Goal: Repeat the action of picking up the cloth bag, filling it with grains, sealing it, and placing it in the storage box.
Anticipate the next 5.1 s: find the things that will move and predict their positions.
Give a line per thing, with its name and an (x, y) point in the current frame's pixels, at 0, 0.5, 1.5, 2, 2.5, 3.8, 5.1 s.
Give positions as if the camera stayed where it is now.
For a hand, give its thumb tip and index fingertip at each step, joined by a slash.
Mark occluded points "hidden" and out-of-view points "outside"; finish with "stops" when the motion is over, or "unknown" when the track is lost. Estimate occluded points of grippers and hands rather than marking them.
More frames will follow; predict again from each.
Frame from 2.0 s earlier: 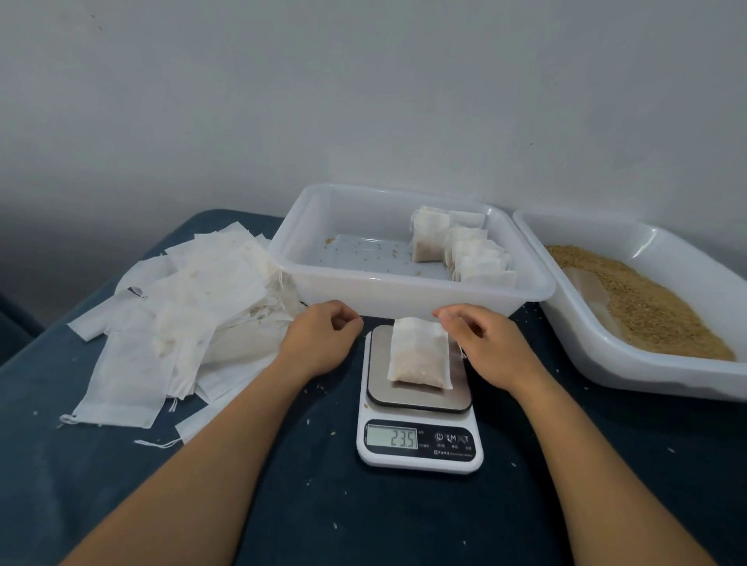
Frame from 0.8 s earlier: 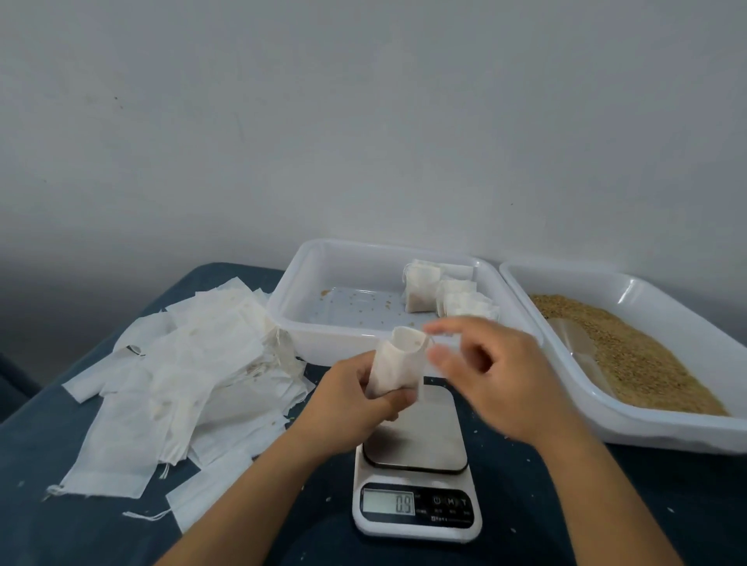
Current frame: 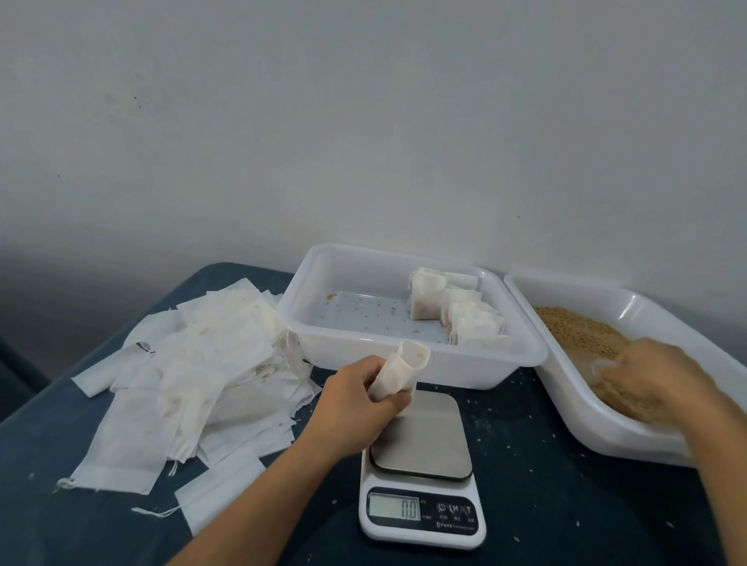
white cloth drawstring bag: (398, 371) (396, 368) (390, 366) (388, 364) (388, 357) (427, 404) (415, 408)
clear plastic scoop: (591, 366) (579, 321) (471, 343) (464, 337) (567, 300) (586, 367) (586, 367)
left hand: (406, 392)/(399, 383) (404, 388)/(391, 385) (388, 384)/(386, 380) (391, 381)/(382, 386) (400, 377)/(389, 374) (407, 390)/(412, 379) (362, 387)/(365, 385)
right hand: (598, 365)/(626, 380) (596, 335)/(600, 359) (528, 350)/(511, 326) (526, 347)/(510, 329) (601, 317)/(602, 326) (443, 383)/(442, 393) (461, 375)/(448, 385)

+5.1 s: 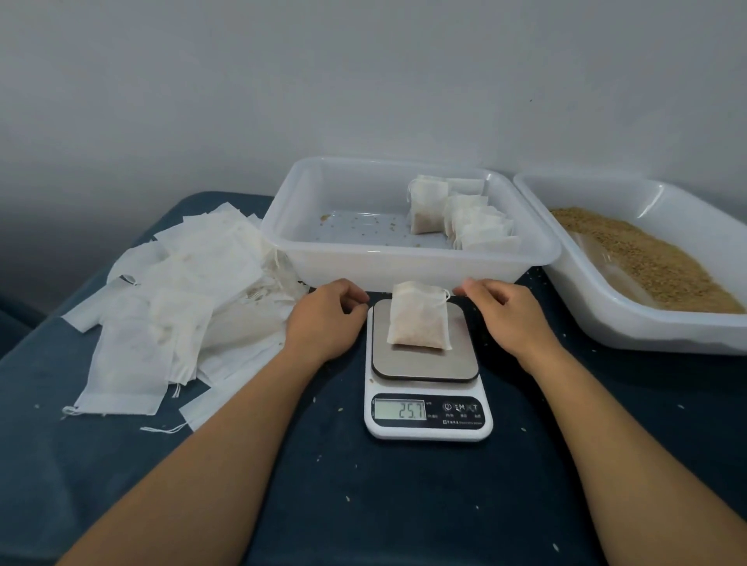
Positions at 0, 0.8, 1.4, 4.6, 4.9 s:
white cloth drawstring bag: (419, 316) (419, 316) (400, 302) (431, 208) (431, 208)
white cloth drawstring bag: hidden hidden hidden (346, 248) (436, 250)
left hand: (362, 302)/(365, 300) (361, 297)/(363, 298) (363, 297)/(362, 298) (348, 274)/(356, 284) (344, 246)/(348, 257)
right hand: (466, 280)/(452, 293) (437, 235)/(444, 251) (411, 266)/(416, 276) (378, 231)/(375, 251) (440, 257)/(441, 272)

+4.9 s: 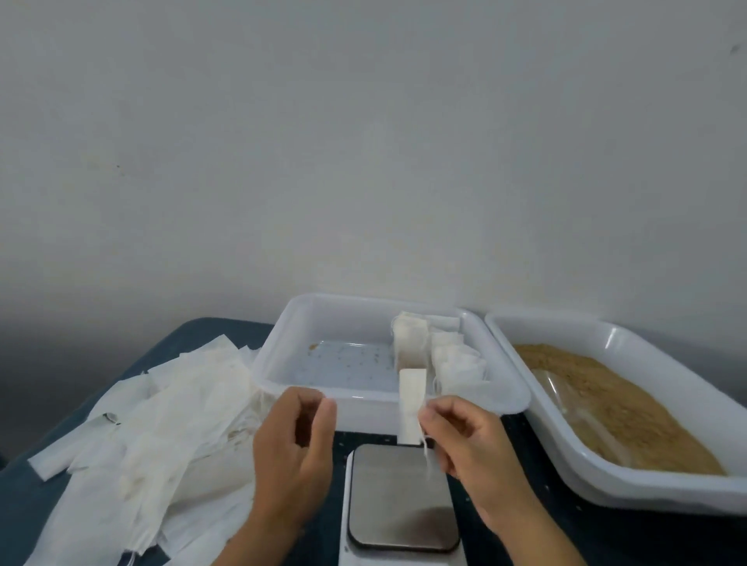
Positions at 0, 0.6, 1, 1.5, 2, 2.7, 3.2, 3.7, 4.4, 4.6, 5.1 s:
white cloth drawstring bag: (412, 406) (388, 441) (382, 442) (392, 461) (384, 474) (412, 454) (402, 462) (396, 442) (397, 438) stops
clear plastic scoop: (572, 406) (572, 406) (572, 406) (572, 406) (572, 406) (572, 406) (572, 406) (567, 399) (570, 398) (556, 383) (556, 354)
left hand: (328, 403)/(332, 412) (379, 429)/(384, 429) (367, 429)/(371, 430) (408, 456)/(405, 414) (399, 491)/(420, 454) (422, 464)/(429, 463) (429, 478)/(427, 469) (423, 463)/(406, 446) (420, 456)/(412, 446) stops
right hand: (416, 413)/(417, 428) (391, 432)/(392, 445) (402, 439)/(407, 421) (394, 468)/(395, 465) (403, 470)/(397, 485) (417, 454)/(434, 476) (404, 462)/(408, 457) (579, 417)/(598, 418) (584, 393)/(606, 402) (564, 386)/(576, 401) (572, 357)/(581, 385)

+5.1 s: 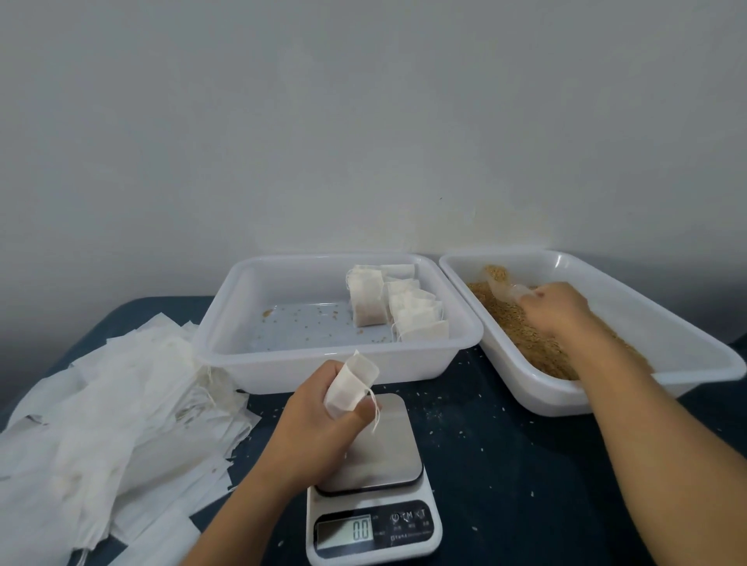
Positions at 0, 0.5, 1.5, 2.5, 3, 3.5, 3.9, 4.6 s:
white cloth drawstring bag: (349, 387) (322, 381) (325, 394) (325, 388) (329, 389) (333, 388) (328, 387) (324, 383)
clear plastic scoop: (504, 286) (427, 264) (380, 370) (381, 319) (517, 309) (505, 301) (490, 244) (399, 352)
left hand: (371, 402)/(366, 390) (339, 393)/(337, 380) (345, 407)/(330, 394) (342, 393)/(338, 380) (349, 397)/(343, 383) (351, 399)/(345, 384) (349, 394)/(340, 379) (344, 391)/(331, 377)
right hand: (519, 288)/(529, 312) (469, 290)/(463, 286) (429, 366)/(420, 343) (429, 321)/(427, 299) (534, 307)/(550, 313) (511, 298)/(527, 312) (515, 265)/(522, 261) (464, 340)/(446, 314)

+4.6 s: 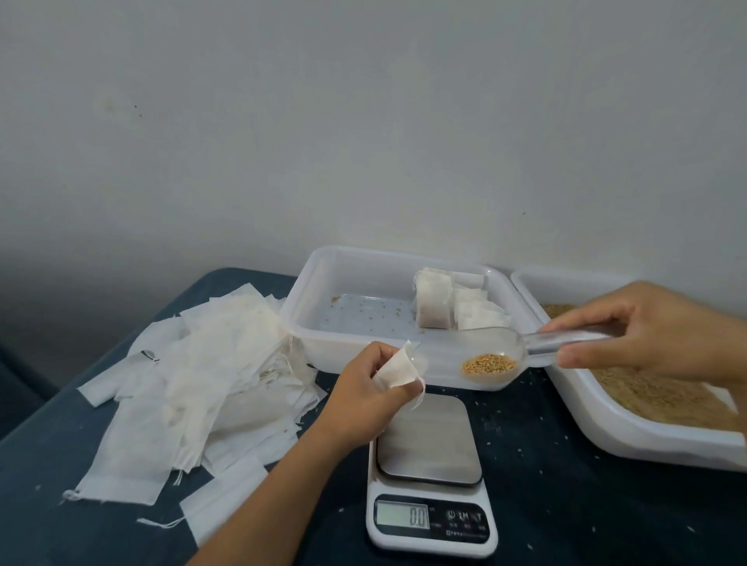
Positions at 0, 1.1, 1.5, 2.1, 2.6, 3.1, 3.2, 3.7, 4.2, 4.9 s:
white cloth drawstring bag: (398, 372) (389, 367) (392, 367) (414, 394) (433, 373) (434, 396) (430, 392) (431, 404) (425, 421) (423, 422)
clear plastic scoop: (490, 355) (467, 352) (441, 300) (422, 285) (458, 276) (438, 277) (433, 276) (440, 294) (435, 315) (484, 301)
left hand: (417, 383)/(404, 367) (411, 371)/(406, 358) (422, 376)/(421, 366) (446, 393)/(468, 374) (433, 361)/(452, 368) (456, 424)/(474, 402) (454, 413)/(468, 396) (417, 390)/(415, 397) (411, 406)/(414, 400) (364, 360)/(360, 367)
right hand: (561, 355)/(539, 327) (547, 373)/(524, 348) (485, 365)/(475, 346) (440, 373)/(459, 373) (461, 353)/(483, 361) (452, 375)/(479, 373) (451, 370)/(476, 370) (455, 379)/(480, 384) (456, 380)/(474, 385) (491, 352)/(503, 355)

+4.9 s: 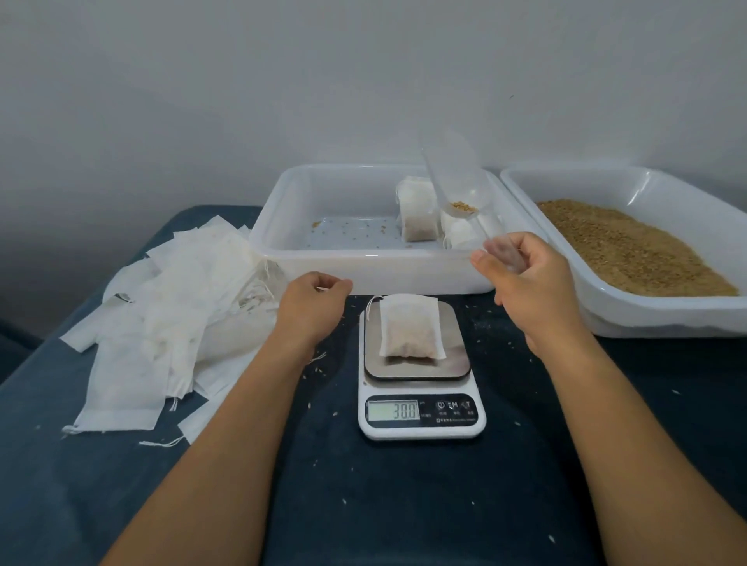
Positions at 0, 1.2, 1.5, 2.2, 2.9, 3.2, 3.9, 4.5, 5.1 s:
white cloth drawstring bag: (411, 328) (411, 328) (411, 327) (416, 317) (481, 210) (533, 196) (555, 199) stops
clear plastic scoop: (461, 189) (589, 248) (578, 239) (606, 255) stops
left hand: (346, 277)/(342, 284) (379, 299)/(372, 314) (383, 302)/(379, 315) (401, 290)/(399, 296) (483, 218)/(484, 212) (533, 211)/(524, 204) (552, 214)/(543, 202) (554, 213)/(549, 200) (551, 217)/(546, 206)
right hand: (475, 248)/(488, 250) (600, 265)/(610, 274) (588, 261)/(604, 275) (417, 290)/(418, 287) (508, 183)/(500, 187) (563, 173)/(535, 191) (601, 161)/(575, 207) (588, 172)/(595, 227) (597, 165)/(586, 220)

